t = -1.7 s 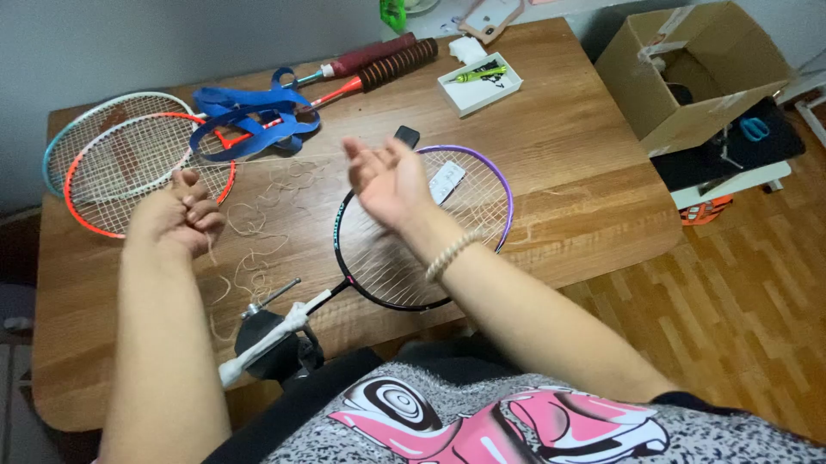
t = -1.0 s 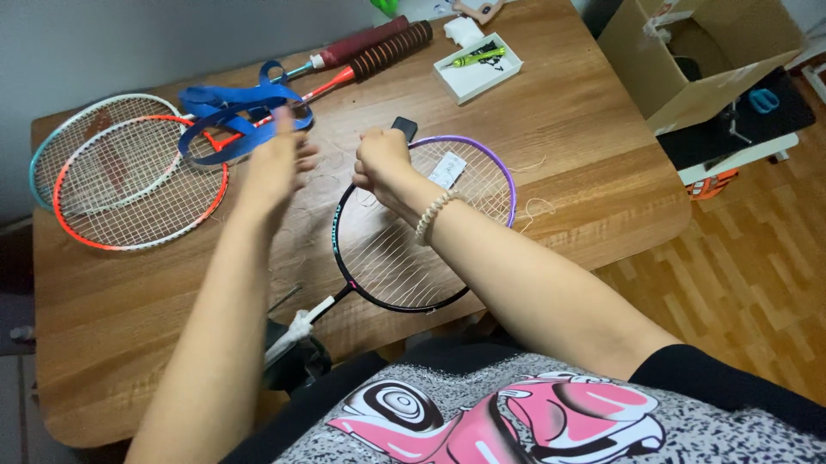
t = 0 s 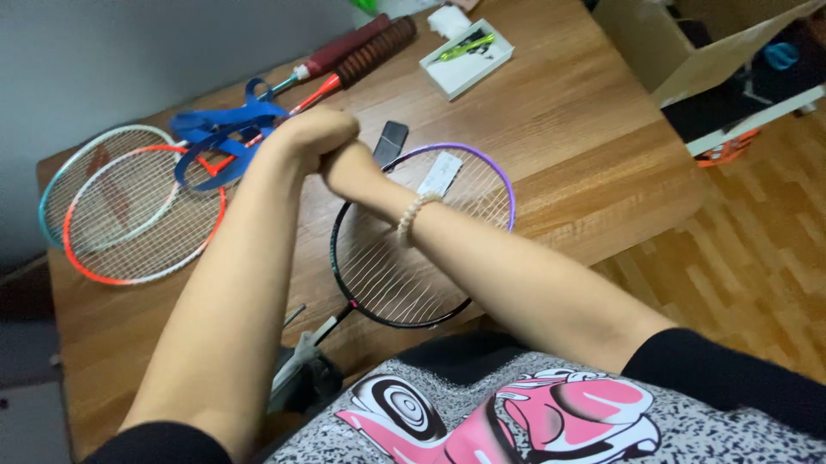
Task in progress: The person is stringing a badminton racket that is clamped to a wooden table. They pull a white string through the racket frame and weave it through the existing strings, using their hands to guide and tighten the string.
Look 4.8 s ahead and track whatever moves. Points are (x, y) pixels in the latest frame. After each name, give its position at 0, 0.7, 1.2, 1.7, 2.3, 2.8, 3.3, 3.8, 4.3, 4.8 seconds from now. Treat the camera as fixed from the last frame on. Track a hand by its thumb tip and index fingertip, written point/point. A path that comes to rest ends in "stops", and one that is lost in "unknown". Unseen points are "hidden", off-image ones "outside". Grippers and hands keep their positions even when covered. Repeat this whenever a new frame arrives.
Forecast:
white racket string: (338, 144) (270, 223) (257, 263) (253, 225) (473, 245) (486, 292) (479, 306) (495, 306) (492, 311) (512, 357)
left hand: (351, 133)/(358, 134) (1, 172)/(2, 167) (284, 162)/(283, 186) (233, 169)/(241, 161) (457, 242)/(459, 236) (499, 320)/(481, 325) (462, 320)/(467, 310) (480, 308)/(486, 303) (487, 328)/(487, 314) (477, 322)/(494, 313)
right hand: (320, 157)/(324, 160) (338, 129)/(318, 115) (266, 254)/(253, 256) (475, 172)/(484, 149) (480, 238)/(478, 244) (485, 261)/(477, 267) (490, 282)/(499, 292) (487, 296)/(496, 310) (493, 309)/(489, 313) (539, 377)/(529, 375)

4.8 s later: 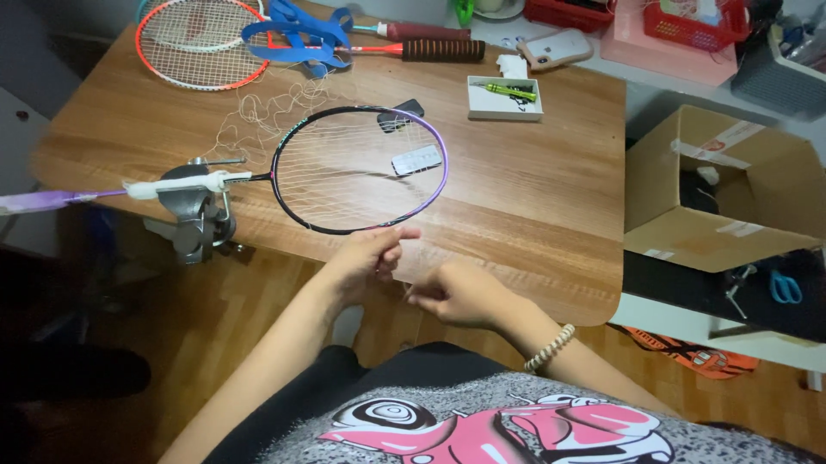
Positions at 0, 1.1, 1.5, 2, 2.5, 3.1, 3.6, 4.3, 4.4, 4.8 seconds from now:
white racket string: (408, 277) (415, 309) (415, 308) (425, 289) (426, 243) (412, 292) (407, 302) (410, 312) (411, 302) (410, 297)
left hand: (400, 231)/(418, 239) (377, 293)/(389, 293) (318, 317)/(321, 319) (422, 236)/(433, 240) (420, 236)/(431, 241) (413, 255)/(423, 270) (396, 280)/(410, 283) (391, 328)/(401, 305) (412, 313)/(423, 270) (404, 293)/(413, 303)
right hand: (418, 303)/(411, 299) (439, 264)/(426, 242) (438, 274)/(438, 285) (436, 301)/(432, 312) (434, 227)/(436, 236) (419, 306)/(408, 293) (420, 320)/(403, 323) (424, 285)/(406, 276) (416, 321)/(406, 323) (430, 272)/(412, 255)

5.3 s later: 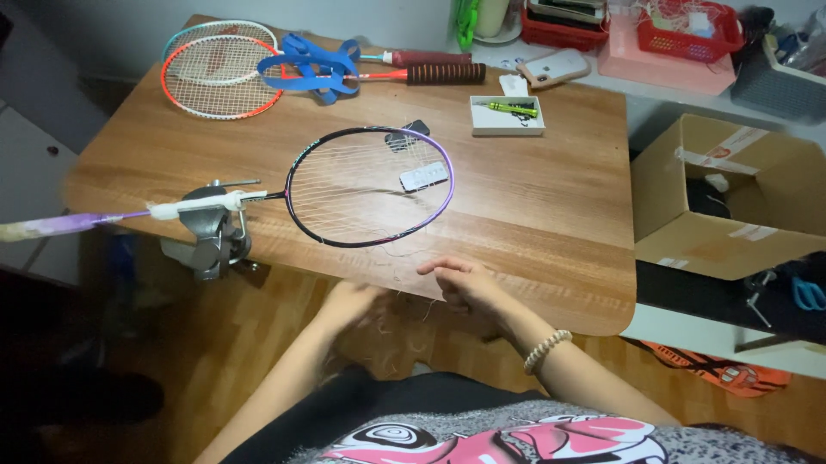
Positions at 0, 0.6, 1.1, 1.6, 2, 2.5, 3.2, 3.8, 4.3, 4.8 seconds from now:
white racket string: (403, 309) (408, 279) (421, 247) (408, 266) (431, 269) (394, 301) (369, 292) (411, 277) (416, 273) (401, 306)
left hand: (383, 288)/(388, 291) (411, 249)/(419, 265) (429, 249)/(431, 267) (410, 319)/(410, 334) (278, 387)/(284, 386) (270, 364)/(281, 366) (319, 342)/(318, 345) (376, 282)/(391, 288) (420, 249)/(425, 263) (385, 338)/(388, 349)
right hand: (436, 272)/(421, 273) (439, 239)/(433, 244) (417, 108)/(411, 120) unknown

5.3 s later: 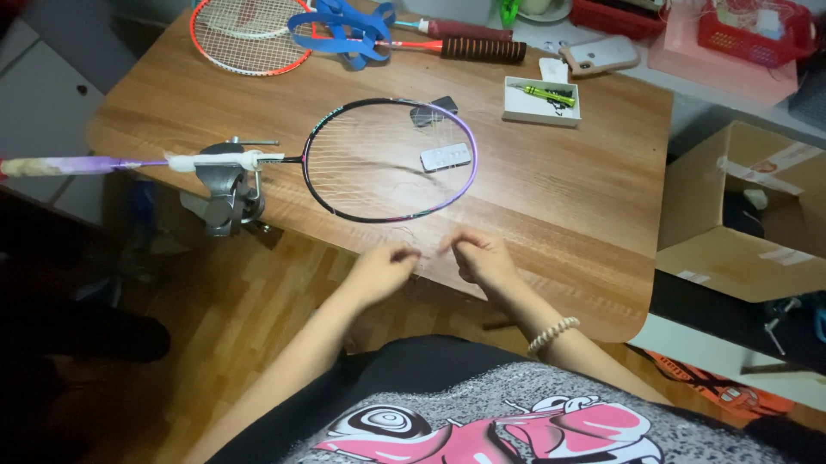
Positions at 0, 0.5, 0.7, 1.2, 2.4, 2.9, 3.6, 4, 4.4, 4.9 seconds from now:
white racket string: (419, 251) (418, 264) (410, 280) (433, 256) (437, 239) (431, 256) (436, 216) (436, 230) (449, 262) (473, 288)
left hand: (416, 258)/(418, 256) (429, 262)/(437, 280) (393, 307)/(395, 322) (407, 213)/(424, 220) (427, 251)/(436, 255) (433, 205)/(447, 213) (434, 220)/(437, 230) (431, 243)/(442, 238) (427, 228)/(445, 235) (479, 275)/(476, 294)
right hand: (457, 246)/(441, 245) (439, 287)/(422, 270) (442, 234)/(428, 215) (442, 276)/(440, 284) (438, 236)/(453, 230) (455, 294)/(459, 291) (443, 220)/(436, 210) (433, 241)/(432, 241) (461, 255)/(459, 283) (460, 316)/(447, 300)

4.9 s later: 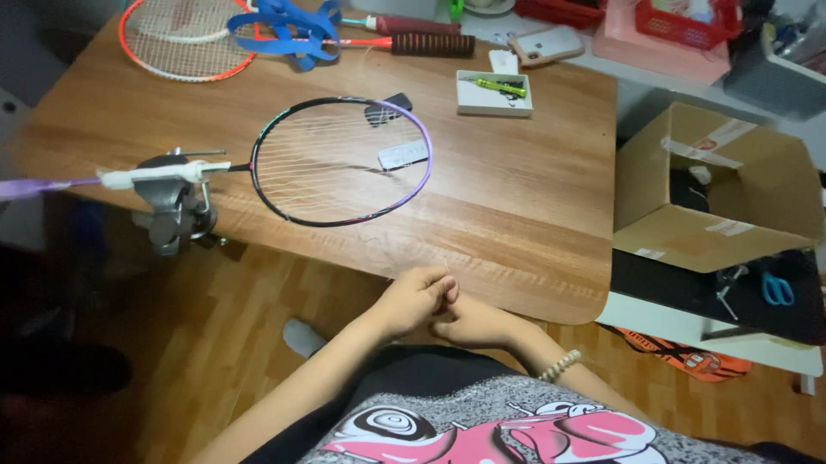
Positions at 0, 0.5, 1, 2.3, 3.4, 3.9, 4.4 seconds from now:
white racket string: (445, 294) (409, 310) (406, 270) (381, 72) (369, 5) (413, 7) (363, 7)
left hand: (451, 280)/(449, 300) (396, 352)/(390, 369) (372, 286)/(391, 280) (376, 76)/(379, 68) outside (394, 24)/(397, 25) outside
right hand: (435, 323)/(421, 307) (421, 261)/(403, 249) (454, 338)/(456, 335) (390, 68)/(384, 77) (366, 35)/(372, 32) outside (375, 25)/(374, 35)

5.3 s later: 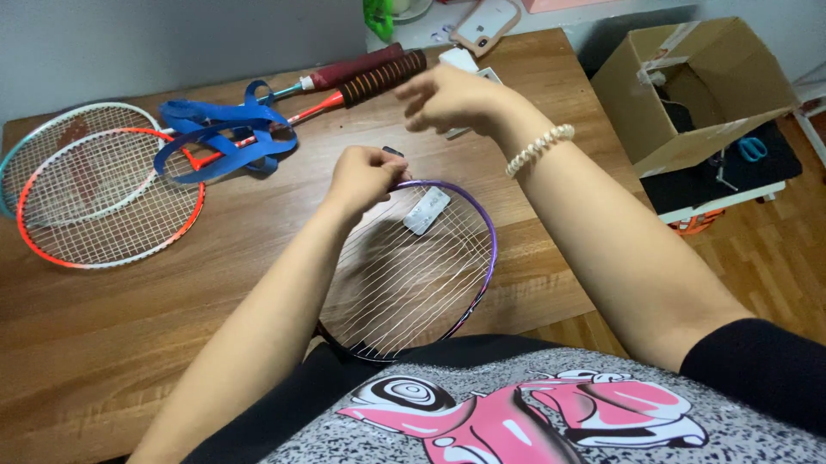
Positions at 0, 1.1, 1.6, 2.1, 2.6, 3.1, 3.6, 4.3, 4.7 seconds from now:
white racket string: (410, 161) (423, 162) (398, 157) (372, 76) (357, 115) (345, 116) (491, 271) (522, 298) (578, 331)
left hand: (403, 164)/(404, 167) (417, 171)/(414, 182) (386, 149)/(387, 160) (344, 74)/(356, 96) (355, 105)/(370, 126) (343, 102)/(366, 111) (340, 119)/(360, 123) (341, 123)/(358, 124) (322, 134)/(316, 124)
right hand: (405, 121)/(396, 90) (421, 121)/(419, 129) (401, 149)/(402, 153) (388, 83)/(381, 92) (389, 147)/(396, 157) (418, 160)/(418, 163) (506, 271)/(496, 280) (552, 304)/(543, 311) (623, 331)/(605, 330)

